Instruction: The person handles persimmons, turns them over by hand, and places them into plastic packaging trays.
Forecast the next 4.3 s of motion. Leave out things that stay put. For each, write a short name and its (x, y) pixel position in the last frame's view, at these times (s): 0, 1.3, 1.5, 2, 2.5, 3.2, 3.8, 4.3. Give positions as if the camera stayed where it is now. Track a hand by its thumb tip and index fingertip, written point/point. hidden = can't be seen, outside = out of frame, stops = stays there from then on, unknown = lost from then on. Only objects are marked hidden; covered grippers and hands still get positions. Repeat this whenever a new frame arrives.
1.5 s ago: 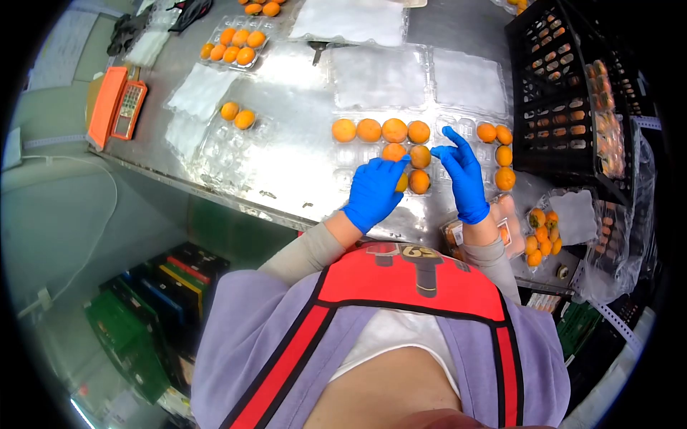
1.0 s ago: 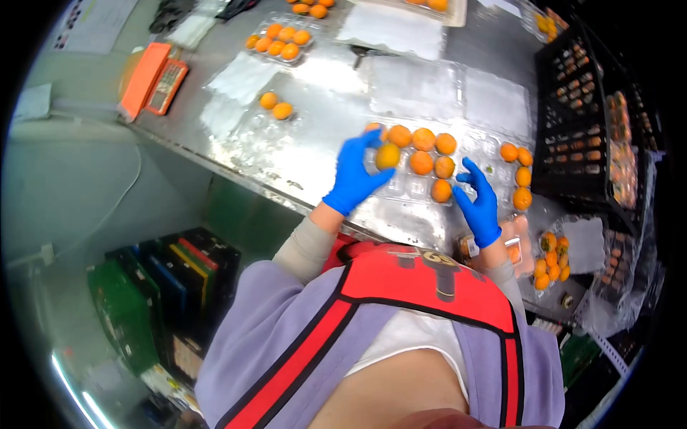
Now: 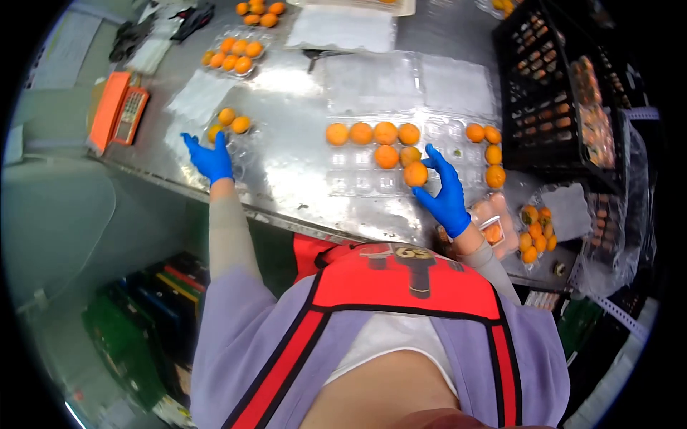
orange persimmon: (415, 175) (402, 150) (397, 151) (391, 156) (396, 150) (394, 150) (402, 142) (395, 145)
left hand: (222, 134)/(184, 135) (401, 173)/(381, 113) (400, 159)/(387, 113) (386, 163)/(376, 111) (395, 171)/(376, 107) (379, 130)/(387, 115) (391, 159)/(382, 105) (402, 168)/(382, 115)
right hand: (417, 187)/(430, 149) (408, 166)/(415, 120) (397, 172)/(425, 114) (397, 178)/(422, 120) (402, 168)/(415, 113) (398, 168)/(407, 123) (401, 167)/(425, 116) (395, 169)/(404, 125)

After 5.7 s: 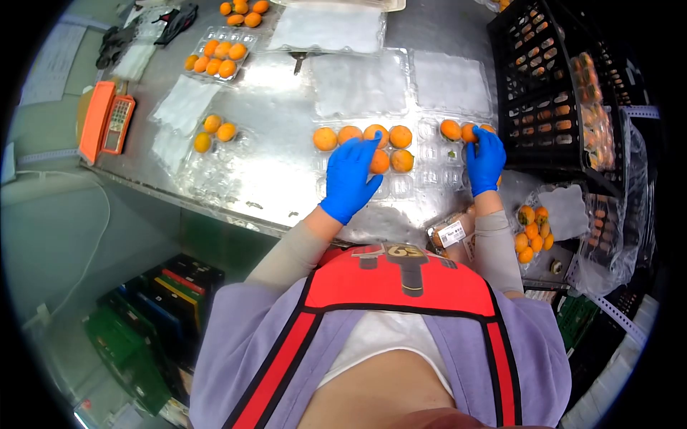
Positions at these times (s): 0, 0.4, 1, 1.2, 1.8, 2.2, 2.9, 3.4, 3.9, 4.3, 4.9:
orange persimmon: (378, 162) (382, 160) (395, 163) (399, 160) (390, 158) (387, 161) (391, 163) (390, 160) (387, 158) (400, 155) (389, 157)
left hand: (379, 175)/(379, 136) (378, 171)/(382, 139) (394, 192)/(377, 129) (393, 189)/(375, 122) (388, 166)/(387, 135) (368, 143)/(375, 126) (394, 188)/(380, 122) (394, 188)/(378, 119) (390, 184)/(373, 120) (386, 180)/(372, 115) (394, 172)/(377, 119)
right hand: (472, 138)/(475, 132) (466, 146)/(476, 128) (402, 180)/(407, 124) (399, 180)/(424, 119) (389, 180)/(409, 123) (387, 182)/(407, 124) (400, 178)/(416, 118) (427, 146)/(430, 118) (399, 170)/(404, 124) (397, 176)/(423, 124) (391, 178)/(395, 141)

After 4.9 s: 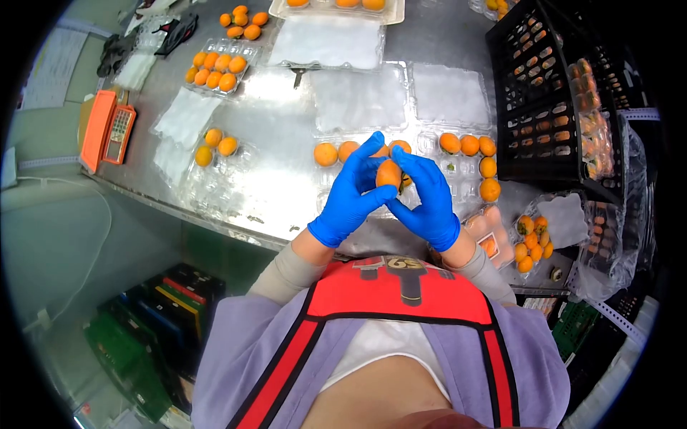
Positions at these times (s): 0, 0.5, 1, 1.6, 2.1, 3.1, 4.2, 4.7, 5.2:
orange persimmon: (389, 176) (485, 183) (472, 166) stops
yellow-orange persimmon: hidden (403, 175) (403, 175) (402, 175) (396, 181) (231, 158) (243, 155) stops
left hand: (393, 191)/(377, 137) (364, 181)/(365, 154) (360, 187)/(359, 162) (372, 189)/(367, 161) (387, 185)/(386, 143) (243, 165)/(228, 146) (377, 166)/(375, 134) (379, 159)/(383, 133) (378, 156)/(378, 134)
right hand: (391, 196)/(395, 160) (479, 191)/(491, 168) (468, 173)/(478, 161) (403, 185)/(406, 153) (399, 205)/(422, 146) (396, 192)/(414, 140) (399, 171)/(411, 133) (403, 173)/(419, 135) (402, 173)/(417, 134)

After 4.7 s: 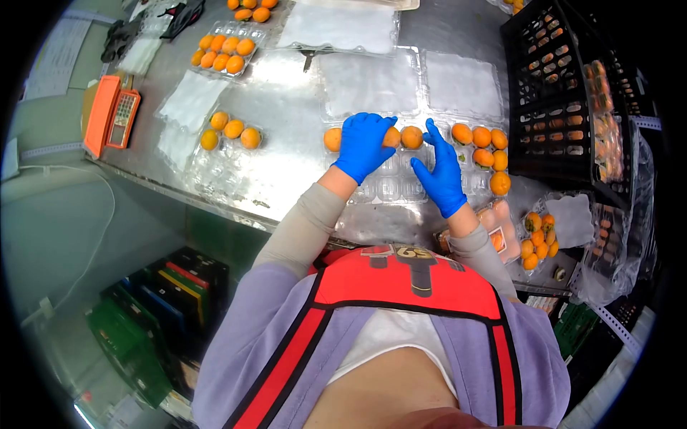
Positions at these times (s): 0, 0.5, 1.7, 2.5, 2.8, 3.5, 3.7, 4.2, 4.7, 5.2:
orange persimmon: (389, 137) (388, 136) (400, 134) (414, 145) (412, 151) (416, 162) (412, 159) (412, 159) (407, 153) (404, 157)
left hand: (390, 146)/(395, 120) (388, 144)/(389, 121) (404, 159)/(385, 109) (396, 158)/(407, 148) (412, 179)/(408, 124) (413, 186)/(412, 145) (408, 182)/(407, 137) (410, 183)/(407, 143) (398, 165)/(398, 114) (398, 156)/(399, 120)
right hand: (414, 161)/(431, 123) (413, 162)/(429, 123) (438, 154)/(448, 114) (415, 166)/(438, 115) (418, 164)/(434, 117) (433, 132)/(427, 104) (430, 140)/(430, 106) (417, 147)/(427, 105) (404, 175)/(420, 114) (399, 176)/(416, 117)

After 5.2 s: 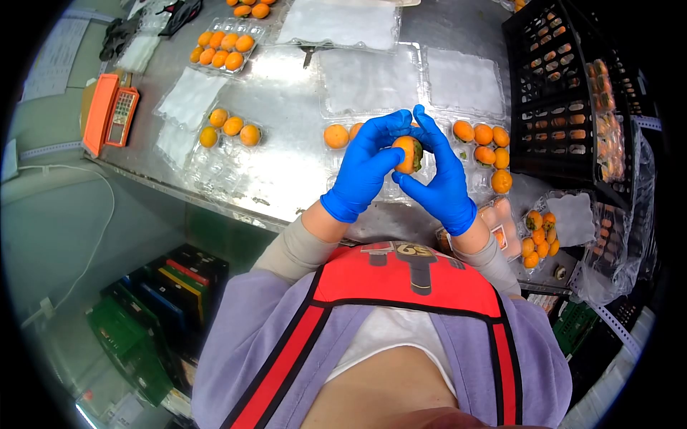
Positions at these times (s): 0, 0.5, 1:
left hand: (400, 154)/(401, 117) (401, 151)/(397, 118) (386, 146)/(390, 116)

